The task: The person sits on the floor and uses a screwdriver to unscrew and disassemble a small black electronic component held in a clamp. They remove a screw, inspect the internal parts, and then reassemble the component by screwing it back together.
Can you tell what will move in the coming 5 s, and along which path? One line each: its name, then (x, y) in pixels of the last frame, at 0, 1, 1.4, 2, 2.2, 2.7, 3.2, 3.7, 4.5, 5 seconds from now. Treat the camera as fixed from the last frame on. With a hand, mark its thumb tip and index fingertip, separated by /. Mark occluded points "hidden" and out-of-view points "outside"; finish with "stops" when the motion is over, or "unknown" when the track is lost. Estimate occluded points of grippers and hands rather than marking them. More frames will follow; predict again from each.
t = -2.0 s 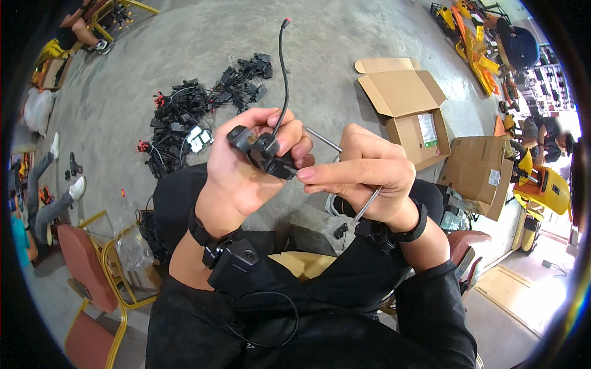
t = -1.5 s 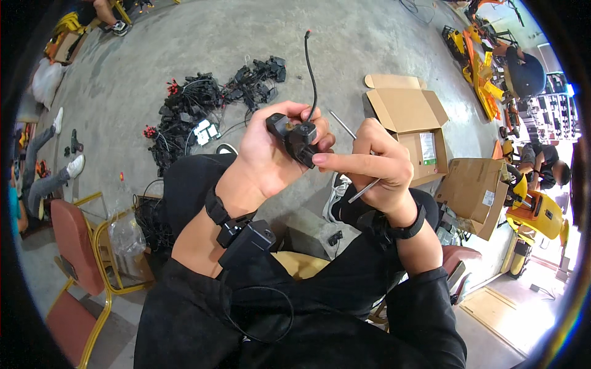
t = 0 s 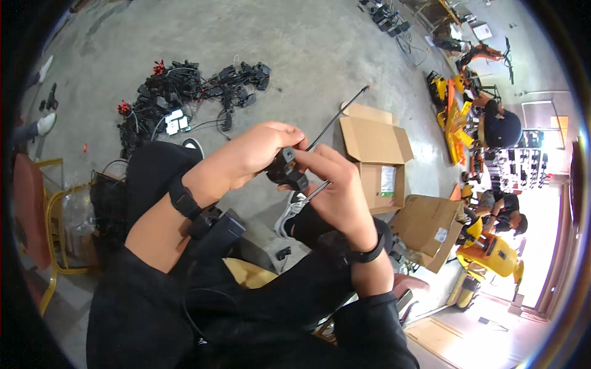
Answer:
black brake lever housing with cable: (286, 169) (319, 145) (315, 148) (307, 150) (307, 150) (309, 151) (316, 148) (320, 146) (323, 144) (316, 148)
silver L-shaped hex key: (317, 191) (342, 177) (338, 178) (328, 180) (329, 181) (331, 182) (337, 180) (340, 180) stops
left hand: (303, 128)/(305, 148) (307, 126)/(314, 127) (300, 130)/(307, 127) (292, 135)/(296, 134) (292, 136)/(297, 135) (291, 142)/(296, 138) (298, 137)/(305, 129) (298, 135)/(311, 126) (299, 130)/(311, 120) (286, 93)/(301, 102)
right hand: (295, 184)/(291, 157) (311, 163)/(321, 140) (301, 166)/(321, 143) (306, 166)/(314, 145) (310, 167)/(315, 145) (313, 171)/(316, 145) (306, 169)/(322, 143) (305, 168)/(322, 145) (309, 160)/(325, 138) (303, 167)/(319, 142)

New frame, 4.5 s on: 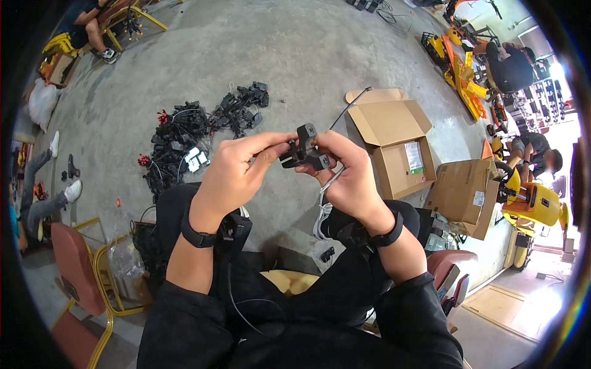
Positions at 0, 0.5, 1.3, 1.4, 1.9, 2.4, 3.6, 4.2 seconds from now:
small dark nut: hidden (261, 120) (252, 135) (253, 131) hidden hidden hidden hidden
left hand: (279, 147)/(288, 134) (255, 119)/(272, 121) (243, 128)/(257, 116) (247, 128)/(258, 114) (271, 121)/(288, 116) (283, 131)/(308, 119) (282, 150)/(304, 127) (282, 134)/(305, 118)
right hand: (299, 169)/(306, 146) (296, 177)/(302, 150) (322, 177)/(306, 155) (322, 176)/(306, 154) (297, 176)/(300, 146) (297, 173)/(303, 144) (320, 168)/(307, 145) (294, 180)/(305, 150)

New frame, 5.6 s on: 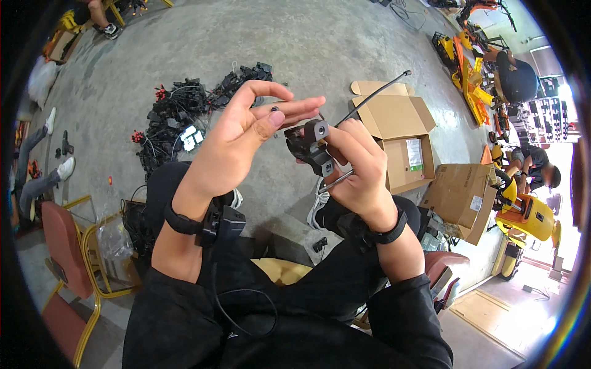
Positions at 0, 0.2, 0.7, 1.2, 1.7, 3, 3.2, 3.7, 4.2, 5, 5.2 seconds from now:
silver L-shaped hex key: (338, 180) (348, 175) (355, 175) (355, 174) (360, 172) (358, 173) (358, 172) (355, 172) stops
small dark nut: (275, 110) (279, 113) (283, 113) (287, 113) (297, 132) (299, 142) stops
left hand: (280, 108)/(296, 93) (283, 119)/(284, 101) (283, 128)/(297, 117) (282, 118)/(296, 104) (289, 134)/(293, 125) (289, 148)/(294, 130) (288, 145)/(293, 128) (287, 149)/(283, 123) (283, 123)/(278, 108) (286, 137)/(284, 144) (285, 132)/(280, 140)
right hand: (327, 162)/(317, 133) (321, 160)/(320, 131) (304, 170)/(319, 136) (304, 168)/(320, 135) (309, 164)/(317, 133) (306, 170)/(313, 138) stops

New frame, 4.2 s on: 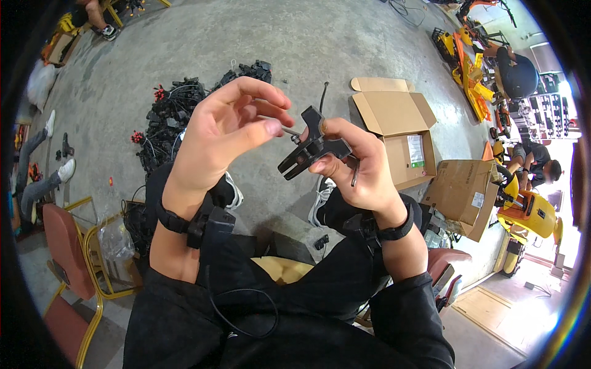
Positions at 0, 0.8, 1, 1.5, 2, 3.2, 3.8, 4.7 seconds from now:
black brake lever housing with cable: (313, 146) (312, 145) (312, 145) (307, 149) (309, 148) (312, 153) (308, 134) (328, 155)
silver L-shaped hex key: (356, 169) (353, 171) (353, 170) (348, 176) (350, 174) (359, 176) (351, 153) hidden
left hand: (280, 120)/(275, 105) (284, 135)/(281, 142) (282, 130)/(277, 138) (288, 139)/(286, 137) (286, 144)/(287, 140) (288, 152)/(287, 143) (276, 128)/(281, 124) (217, 233)/(206, 228)
right hand: (302, 167)/(309, 135) (302, 167)/(309, 135) (302, 165)/(308, 135) (301, 168)/(304, 138) (303, 166)/(307, 136) (304, 175)/(306, 143) (306, 147)/(301, 127) (332, 152)/(332, 158)

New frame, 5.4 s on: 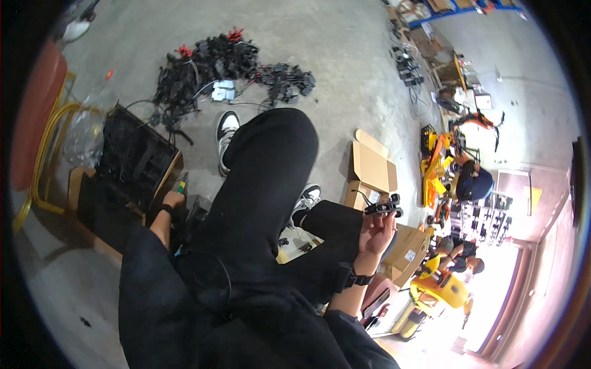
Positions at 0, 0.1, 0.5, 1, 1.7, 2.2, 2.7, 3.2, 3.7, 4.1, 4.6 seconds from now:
black brake lever housing with cable: (384, 208) (380, 205) (372, 227) (366, 231) (351, 234) (343, 230) (338, 225) (331, 218) (329, 199) (326, 202) (332, 199)
pliers with green and yellow handles: (182, 186) (180, 182) (218, 172) (319, 137) (324, 219) (313, 223) (312, 222) (303, 215) (307, 203) (305, 203) (313, 199)
left hand: (182, 196)/(178, 200) (179, 195)/(181, 195) (212, 200)/(225, 180) (311, 155)/(305, 144) (322, 233)/(315, 221) (311, 234)/(306, 227) (308, 232)/(304, 225) (301, 225)/(299, 214) (308, 212)/(304, 200) (305, 217)/(303, 199) (308, 213)/(308, 196)
right hand: (396, 214)/(386, 204) (393, 214)/(382, 199) (374, 233)/(363, 218) (369, 237)/(365, 227) (353, 242)/(347, 227) (340, 238)/(340, 228) (343, 234)/(340, 228) (341, 227)/(338, 218) (343, 234)/(342, 226) (343, 236)/(348, 222) (346, 229)/(347, 222)

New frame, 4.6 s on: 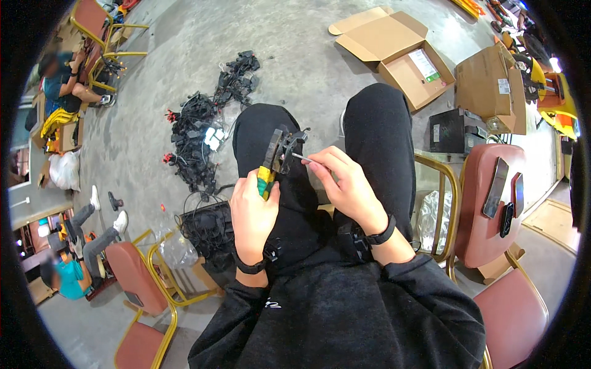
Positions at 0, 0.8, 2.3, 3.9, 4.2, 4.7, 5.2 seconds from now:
silver L-shaped hex key: (306, 159) (313, 165) (310, 157) (307, 160) (322, 161) (313, 161) (305, 159)

